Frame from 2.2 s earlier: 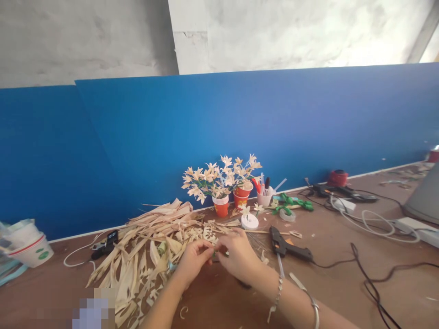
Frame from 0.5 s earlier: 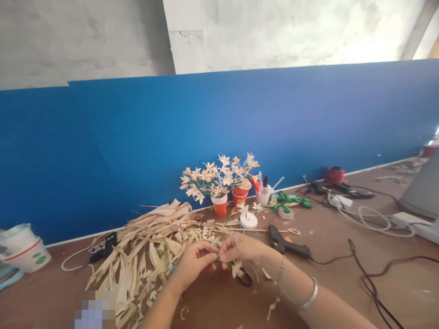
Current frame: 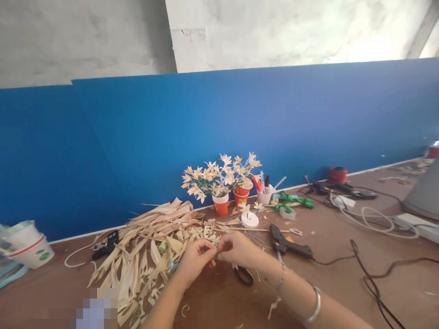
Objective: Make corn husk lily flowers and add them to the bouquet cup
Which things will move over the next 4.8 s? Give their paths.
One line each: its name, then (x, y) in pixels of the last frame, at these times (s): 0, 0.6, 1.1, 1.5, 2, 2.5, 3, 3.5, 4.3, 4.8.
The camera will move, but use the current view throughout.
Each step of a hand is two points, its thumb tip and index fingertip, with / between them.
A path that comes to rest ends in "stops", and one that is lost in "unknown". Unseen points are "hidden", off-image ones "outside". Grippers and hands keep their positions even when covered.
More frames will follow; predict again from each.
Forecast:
corn husk lily on a green-wrapped wire stem: (216, 253) (217, 255) (216, 253) (216, 252) (215, 249) (222, 251) (223, 256) (221, 251) (215, 243) (215, 248)
left hand: (219, 249)/(216, 252) (218, 250)/(215, 252) (217, 251)/(216, 250) (217, 250)/(215, 248) (215, 245)/(212, 240) (217, 251)/(224, 249) (219, 258)/(222, 263) (214, 256)/(219, 249) (212, 240)/(215, 239) (215, 246)/(217, 247)
right hand: (219, 258)/(218, 256) (220, 257)/(221, 262) (218, 256)/(219, 261) (215, 255)/(218, 262) (218, 251)/(220, 257) (223, 252)/(226, 259) (231, 264)/(228, 268) (227, 258)/(221, 256) (215, 248)/(218, 247) (217, 254)/(220, 257)

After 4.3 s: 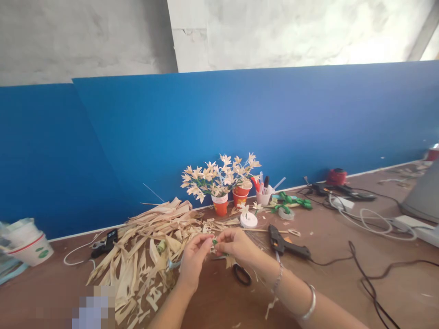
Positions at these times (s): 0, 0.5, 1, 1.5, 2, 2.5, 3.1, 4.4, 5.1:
left hand: (211, 240)/(214, 239) (213, 245)/(216, 247) (211, 240)/(213, 233) (212, 240)/(212, 248) (210, 240)/(212, 245) (214, 240)/(213, 253) (215, 241)/(210, 253) (212, 241)/(212, 249) (212, 242)/(211, 247)
right hand: (213, 247)/(216, 247) (215, 253)/(218, 257) (217, 244)/(219, 247) (214, 248)/(216, 250) (218, 241)/(212, 237) (220, 239)/(218, 246) (220, 242)/(216, 245) (219, 243)/(217, 247) (219, 242)/(216, 248)

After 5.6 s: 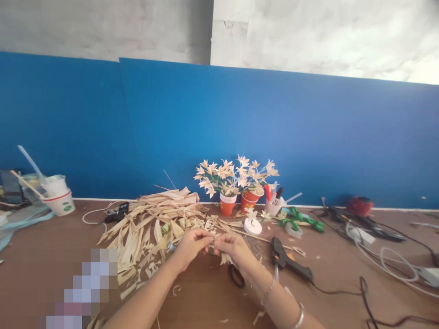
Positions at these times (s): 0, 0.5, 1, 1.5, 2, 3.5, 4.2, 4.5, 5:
left hand: (214, 239)/(214, 240) (214, 238)/(211, 243) (214, 238)/(209, 244) (214, 237)/(208, 246) (215, 239)/(209, 247) (220, 240)/(220, 233) (222, 240)/(223, 235) (219, 240)/(219, 234) (222, 242)/(222, 239)
right hand: (215, 243)/(216, 250) (217, 245)/(216, 247) (216, 247)/(218, 253) (219, 244)/(215, 249) (220, 245)/(215, 248) (220, 237)/(218, 243) (222, 235)/(221, 237) stops

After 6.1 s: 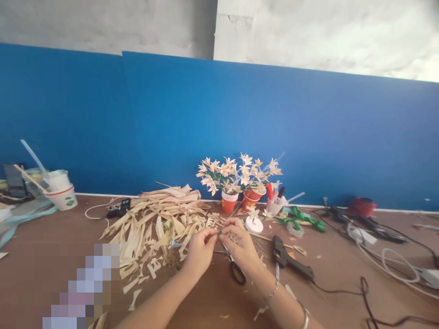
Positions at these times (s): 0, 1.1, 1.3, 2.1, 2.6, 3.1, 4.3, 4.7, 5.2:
black hot glue gun: (285, 258) (284, 256) (293, 245) (238, 253) (237, 255) (237, 257) (237, 255) (237, 256) (239, 253)
right hand: (221, 236)/(222, 240) (297, 266)/(288, 252) (296, 256)/(292, 244) (235, 251)/(236, 252) (237, 258)/(237, 256) (236, 260)/(236, 257) (237, 258)/(237, 258) (238, 260)/(238, 257) (240, 257)/(240, 255)

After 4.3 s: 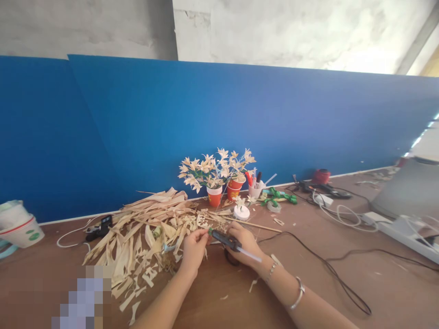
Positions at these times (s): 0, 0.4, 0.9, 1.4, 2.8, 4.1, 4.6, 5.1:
corn husk lily on a green-wrapped wire stem: (209, 232) (209, 231) (210, 232) (212, 233) (218, 238) (211, 230) (213, 233) (213, 234)
black hot glue gun: (228, 241) (228, 242) (229, 239) (268, 212) (270, 233) stops
left hand: (210, 233)/(211, 231) (210, 233)/(211, 231) (211, 232)/(210, 231) (212, 234)/(213, 233) (219, 240)/(220, 241) (208, 235)/(213, 232) (208, 239)/(215, 236) (208, 239)/(214, 238)
right hand: (228, 244)/(229, 244) (230, 246)/(229, 244) (231, 243)/(231, 241) (268, 222)/(269, 216) (223, 240)/(219, 240) (215, 230)/(212, 233) (219, 234)/(215, 235) (220, 234)/(217, 231)

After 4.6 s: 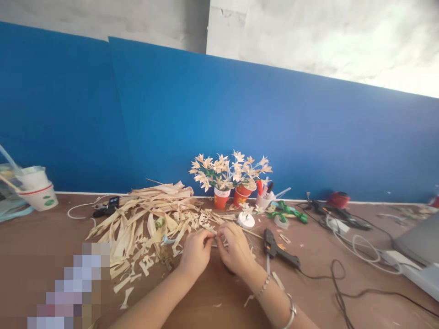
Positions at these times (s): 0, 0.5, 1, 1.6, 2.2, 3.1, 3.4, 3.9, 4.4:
corn husk lily on a green-wrapped wire stem: (215, 236) (215, 236) (216, 237) (217, 237) (216, 235) (217, 237) (218, 240) (218, 249) (218, 254)
left hand: (209, 240)/(217, 239) (209, 240)/(215, 241) (212, 243)/(216, 242) (213, 238)/(213, 241) (216, 239)/(214, 236) (219, 240)/(214, 243) (220, 245)/(215, 247) (222, 251)/(215, 252) (225, 256)/(221, 257)
right hand: (222, 238)/(217, 239) (222, 238)/(220, 235) (223, 239)/(221, 232) (222, 234)/(220, 239) (223, 237)/(218, 241) (227, 236)/(228, 236) (224, 229)/(222, 237) (223, 231)/(216, 234) (221, 233)/(213, 235)

